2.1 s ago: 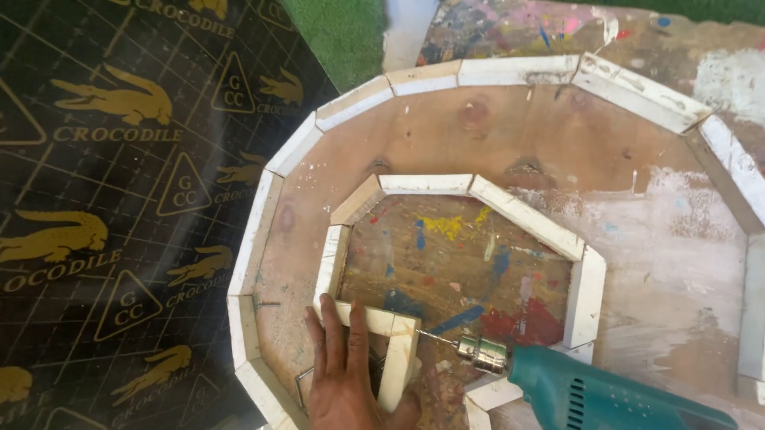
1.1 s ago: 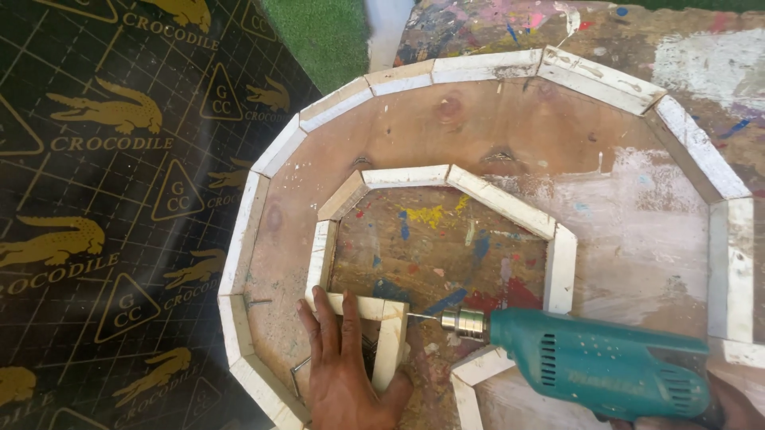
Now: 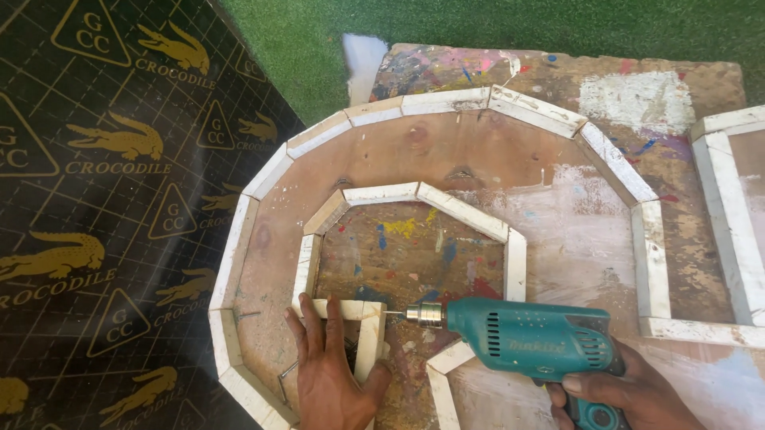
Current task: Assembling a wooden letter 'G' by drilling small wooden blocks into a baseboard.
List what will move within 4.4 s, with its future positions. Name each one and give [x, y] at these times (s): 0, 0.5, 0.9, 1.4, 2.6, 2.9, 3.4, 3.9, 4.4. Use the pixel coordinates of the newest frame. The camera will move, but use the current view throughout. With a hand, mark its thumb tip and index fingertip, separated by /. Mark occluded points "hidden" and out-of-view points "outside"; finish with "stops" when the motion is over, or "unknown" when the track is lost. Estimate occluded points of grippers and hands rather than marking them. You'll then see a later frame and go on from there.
teal Makita electric drill: [528, 338] [518, 338] [516, 335] [515, 335] [515, 335] [513, 339] [522, 335] [527, 334] [534, 323]
right hand: [564, 383]/[556, 366] [553, 382]/[547, 372] [549, 381]/[542, 368] [550, 377]/[534, 352] [547, 381]/[533, 357] [544, 382]/[537, 365] [556, 377]/[533, 366] [564, 376]/[544, 372] [570, 365]/[555, 357]

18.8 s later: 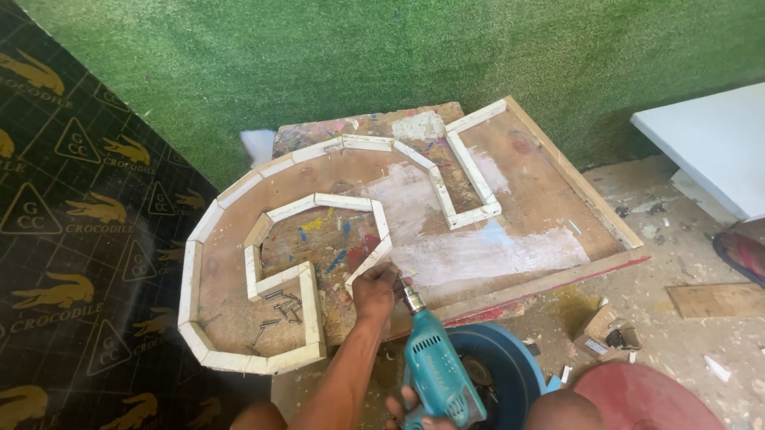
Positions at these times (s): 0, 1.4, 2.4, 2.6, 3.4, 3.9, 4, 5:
teal Makita electric drill: [438, 370] [427, 340] [426, 345] [425, 343] [422, 338] [421, 335] [420, 335] [422, 326]
left hand: [396, 267]/[398, 267] [376, 265]/[367, 246] [376, 268]/[367, 250] stops
right hand: [425, 416]/[406, 391] [413, 375]/[399, 356] [411, 380]/[393, 373] [412, 377]/[400, 364] [409, 373]/[399, 365] [413, 370]/[399, 363] [411, 369]/[398, 353] [408, 358]/[396, 352]

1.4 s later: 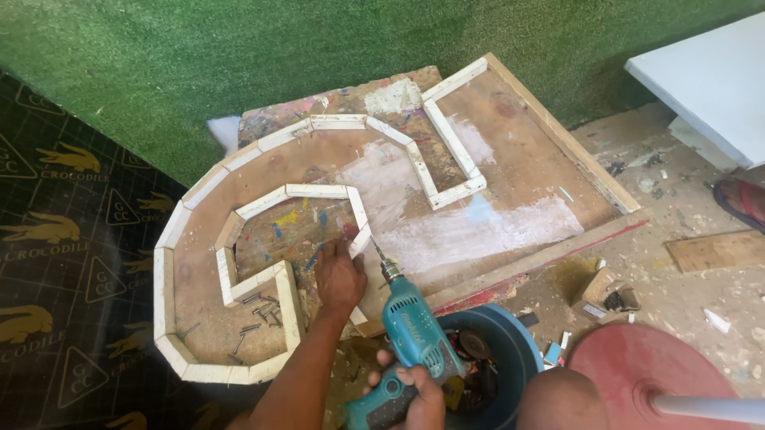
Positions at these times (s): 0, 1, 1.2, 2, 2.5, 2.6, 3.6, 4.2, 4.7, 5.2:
teal Makita electric drill: [415, 333] [415, 336] [414, 334] [410, 329] [409, 327] [408, 327] [408, 319] [408, 315] [405, 314] [439, 348]
left hand: [357, 258]/[345, 239] [356, 261]/[346, 242] [357, 261]/[344, 242] [358, 260]/[348, 242] [358, 261]/[349, 246] [358, 260]/[349, 245] [358, 260]/[349, 245] [358, 259]/[350, 243] [359, 260]/[352, 243] [361, 262]/[360, 229]
right hand: [402, 371]/[387, 351] [402, 374]/[384, 369] [403, 371]/[391, 357] [399, 368]/[389, 360] [403, 365]/[389, 359] [400, 365]/[387, 347] [395, 356]/[382, 350] [392, 352]/[383, 350] [388, 355]/[386, 336] [433, 388]/[413, 377]

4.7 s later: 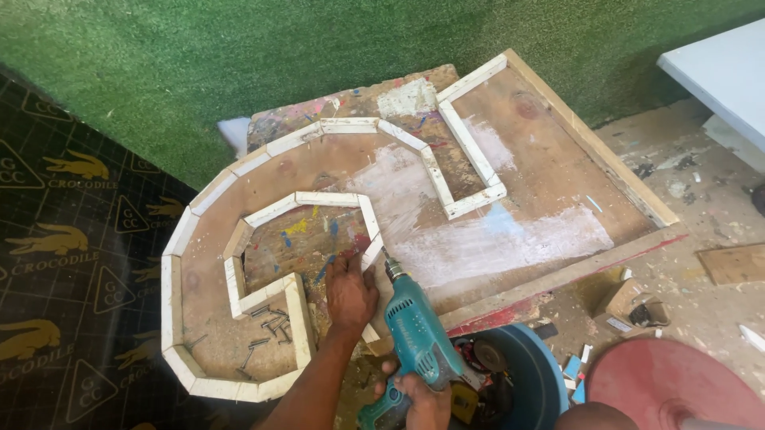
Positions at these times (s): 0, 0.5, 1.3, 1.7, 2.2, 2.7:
teal Makita electric drill: [416, 332] [452, 366] [470, 370] [482, 379] [478, 370] [482, 365]
left hand: [368, 269]/[361, 251] [370, 271]/[370, 236] [249, 393]/[258, 371] [270, 334]/[272, 326] [258, 329]/[259, 318] [266, 336]/[268, 335]
right hand: [397, 377]/[396, 355] [445, 410]/[424, 396] [480, 410]/[446, 391] [492, 426]/[468, 394] [487, 413]/[456, 392] [485, 400]/[456, 391]

